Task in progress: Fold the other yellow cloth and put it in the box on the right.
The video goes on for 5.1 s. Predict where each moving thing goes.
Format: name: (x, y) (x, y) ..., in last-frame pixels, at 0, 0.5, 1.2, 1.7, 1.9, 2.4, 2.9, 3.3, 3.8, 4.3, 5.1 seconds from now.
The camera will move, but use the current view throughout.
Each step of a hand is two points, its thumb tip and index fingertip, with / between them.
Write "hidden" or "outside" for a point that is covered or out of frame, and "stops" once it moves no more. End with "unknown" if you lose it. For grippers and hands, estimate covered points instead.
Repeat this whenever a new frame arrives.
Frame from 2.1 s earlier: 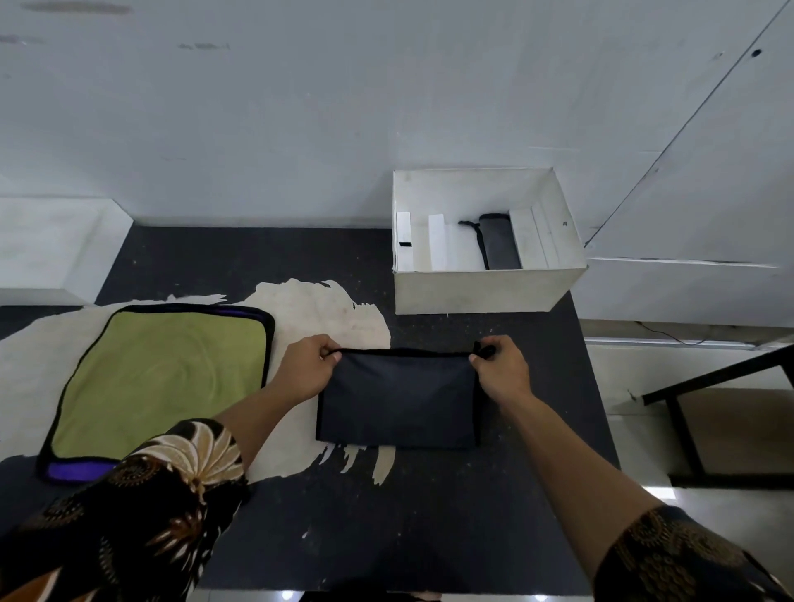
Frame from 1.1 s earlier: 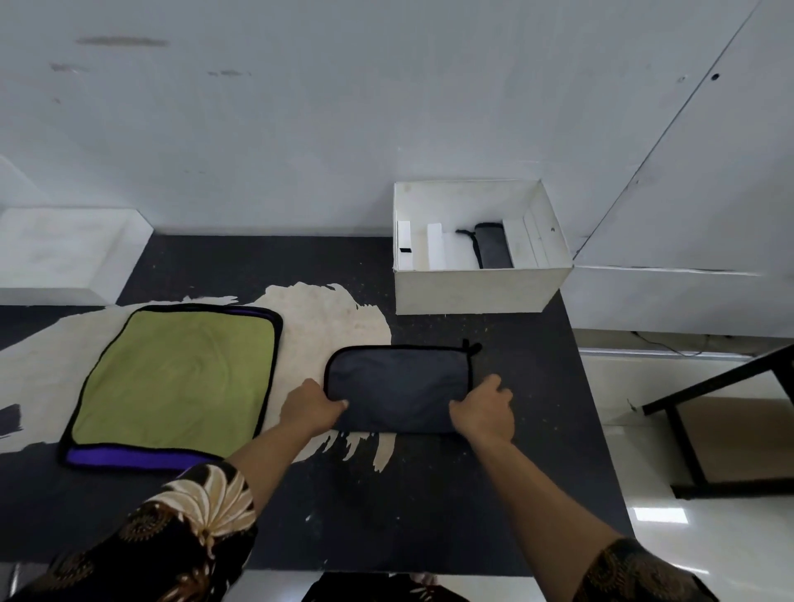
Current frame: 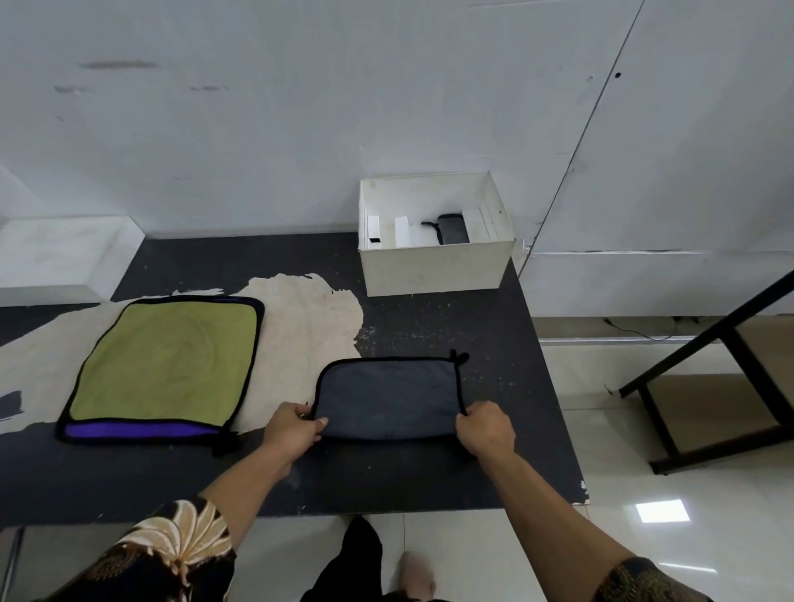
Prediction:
yellow and grey cloth: (388, 398) (396, 408) (399, 412) (385, 401) (371, 398) (360, 402) (358, 402) (358, 404) (357, 406) (359, 403) (357, 413)
left hand: (325, 420)/(307, 412) (368, 434)/(371, 393) (456, 386)/(442, 389) (401, 356)/(396, 368) (368, 357)/(369, 363) (336, 381)/(331, 378) (338, 403)/(324, 375) (322, 413)/(321, 371) (327, 428)/(342, 381) (336, 423)/(361, 383) (392, 390)/(371, 356)
right hand: (462, 417)/(463, 425) (450, 414)/(467, 425) (431, 405)/(429, 391) (403, 410)/(408, 404) (375, 411)/(377, 406) (337, 431)/(341, 427) (370, 412)/(358, 404) (380, 418)/(392, 398) (379, 416)/(393, 407) (380, 427)/(393, 410) (376, 434)/(384, 416)

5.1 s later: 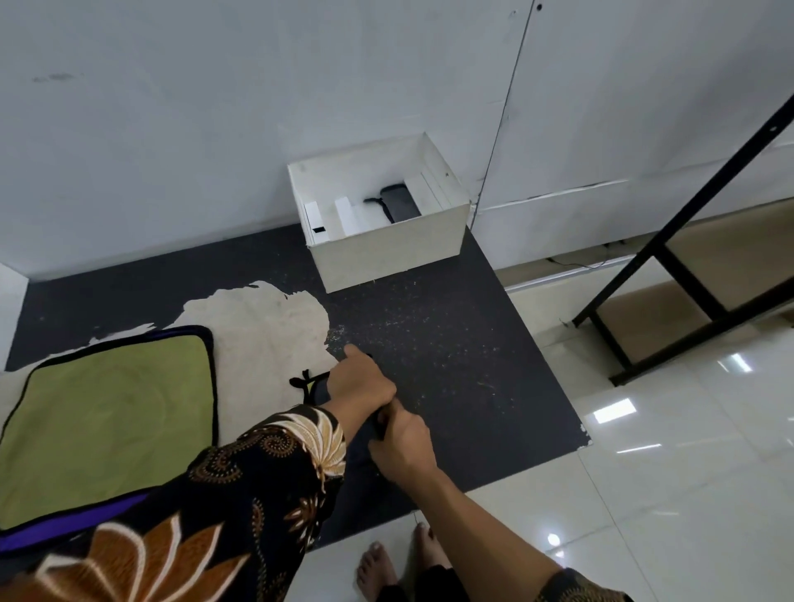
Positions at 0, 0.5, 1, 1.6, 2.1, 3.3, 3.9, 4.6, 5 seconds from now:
yellow and grey cloth: (351, 422) (343, 423) (323, 415) (327, 420) (326, 419) (316, 396) (391, 254) (394, 168) (386, 215)
left hand: (381, 386)/(349, 356) (341, 369)/(344, 380) (295, 398)/(301, 399) (303, 389)/(296, 402) (321, 446)/(327, 401) (307, 367)/(285, 371) (379, 236)/(377, 226) (383, 182)/(387, 190) (361, 198)/(350, 193)
right hand: (378, 438)/(381, 417) (382, 437)/(380, 418) (334, 474)/(329, 450) (360, 442)/(343, 429) (341, 438)/(352, 415) (325, 406)/(318, 378) (382, 231)/(383, 226) (390, 149)/(392, 140) (381, 196)/(381, 190)

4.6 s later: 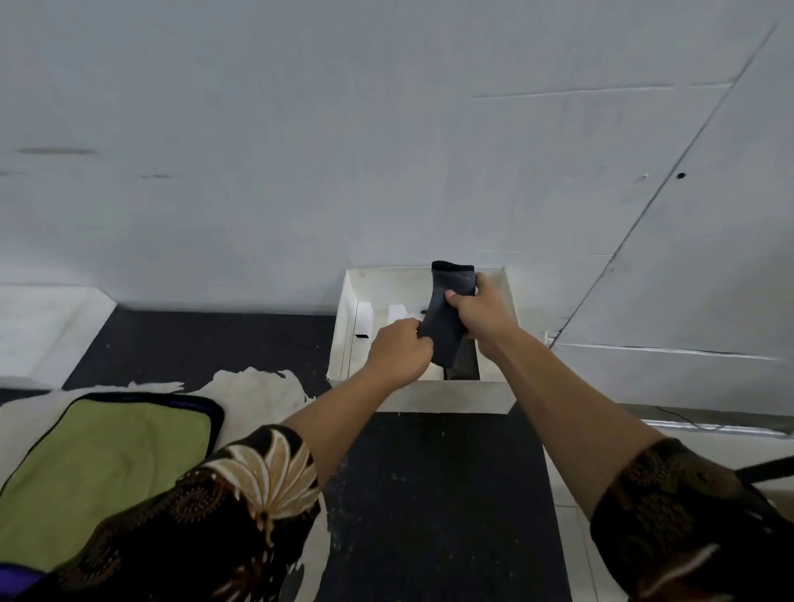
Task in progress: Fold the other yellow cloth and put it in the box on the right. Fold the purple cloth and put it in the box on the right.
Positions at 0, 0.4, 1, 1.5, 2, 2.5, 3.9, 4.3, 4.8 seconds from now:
yellow and grey cloth: (447, 315) (435, 342) (426, 351) (426, 346) (421, 332) stops
yellow and grey cloth: (102, 475) (102, 475) (102, 475) (102, 475) (102, 475) (102, 475) (117, 482) (114, 480) (99, 446)
left hand: (424, 337)/(429, 342) (398, 342)/(392, 328) (383, 348)/(376, 332) (368, 355)/(363, 335) (317, 399)/(314, 368) (147, 511)/(155, 458) outside/(55, 557) (27, 595)/(56, 543) outside
right hand: (449, 292)/(454, 284) (434, 322)/(438, 313) (413, 367)/(416, 331) (422, 367)/(422, 336) (395, 362)/(412, 331) (221, 504)/(253, 457) (121, 599)/(122, 571) (100, 590)/(103, 578) (68, 477)/(74, 475)

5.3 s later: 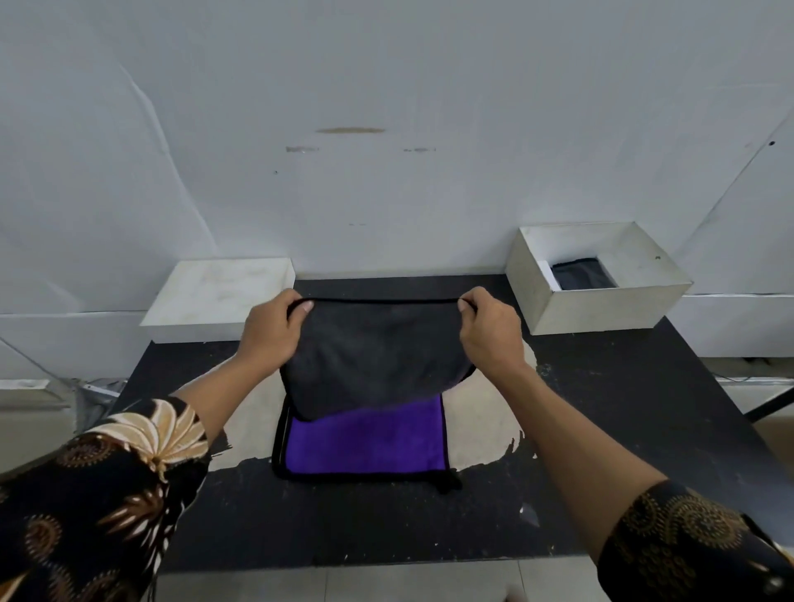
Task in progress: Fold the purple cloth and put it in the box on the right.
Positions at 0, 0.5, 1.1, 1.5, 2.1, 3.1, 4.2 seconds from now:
yellow and grey cloth: (380, 354) (430, 300) (531, 318) (561, 361) (549, 409) (563, 431) (555, 438)
left hand: (307, 302)/(302, 313) (348, 261)/(348, 272) (467, 249)/(465, 261) (519, 377)/(532, 374) (505, 455)/(491, 463) (508, 479)/(491, 461) (522, 455)/(505, 381)
right hand: (467, 300)/(465, 306) (520, 261)/(526, 275) (631, 276)/(655, 291) (658, 397)/(673, 384) (660, 461)/(667, 454) (698, 461)/(688, 454) (590, 435)/(587, 376)

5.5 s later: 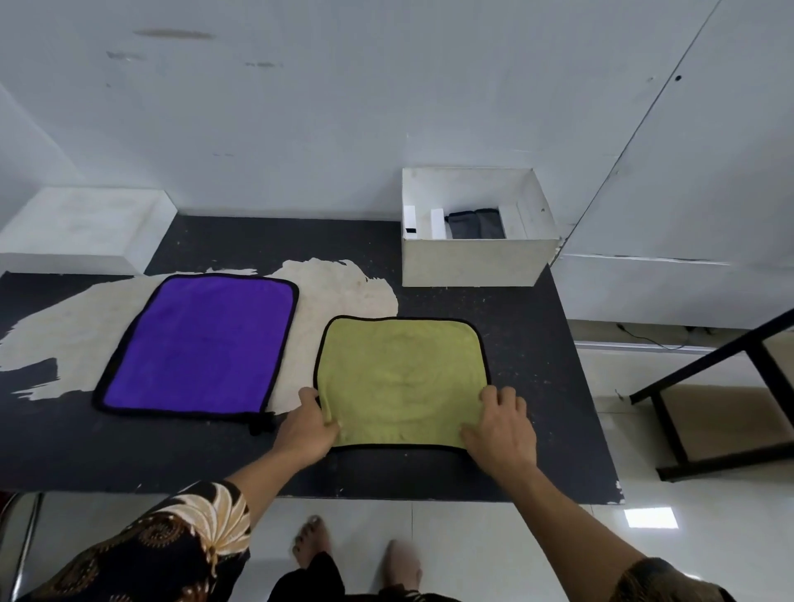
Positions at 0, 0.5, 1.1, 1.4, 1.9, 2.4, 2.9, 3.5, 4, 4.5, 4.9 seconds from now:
yellow and grey cloth: (402, 382) (402, 383) (401, 383) (404, 392) (407, 372) (406, 370) (407, 362) (407, 359) (419, 372) (421, 383) (419, 383)
left hand: (338, 420)/(320, 397) (320, 479)/(338, 451) (314, 460)/(332, 436) (322, 459)/(331, 455) (329, 359)/(328, 363) (330, 347)/(328, 352) (333, 333)/(332, 333) (341, 363)/(323, 367) (335, 379)/(324, 366) (343, 372)/(344, 361) (399, 398)/(409, 369)
right hand: (470, 426)/(485, 403) (479, 456)/(468, 435) (486, 467)/(477, 459) (492, 472)/(483, 475) (490, 361)/(493, 357) (481, 346)/(486, 345) (489, 341)/(491, 340) (469, 371)/(492, 376) (501, 378)/(515, 374) (499, 368)/(512, 386) (492, 382)/(504, 389)

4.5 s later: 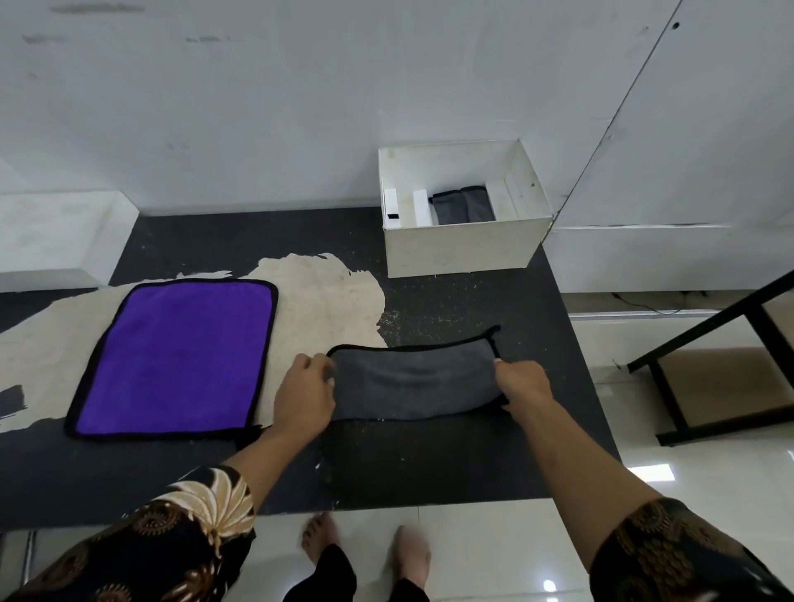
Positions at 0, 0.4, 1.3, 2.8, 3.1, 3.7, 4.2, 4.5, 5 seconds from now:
yellow and grey cloth: (413, 381) (411, 381) (412, 385) (424, 383) (414, 382) (375, 387) (364, 383) stops
left hand: (329, 377)/(329, 365) (390, 400)/(399, 368) (403, 406)/(375, 353) (426, 401)/(424, 352) (444, 316)/(448, 347) (337, 366)/(334, 367) (331, 371)/(317, 355) (342, 401)/(318, 351) (326, 397)/(314, 352)
right hand: (494, 359)/(508, 376) (488, 373)/(501, 379) (427, 356)/(429, 344) (495, 378)/(502, 381) (443, 354)/(446, 348) (402, 383)/(417, 370) (393, 401)/(410, 374) (398, 416)/(406, 392) (406, 415)/(402, 406)

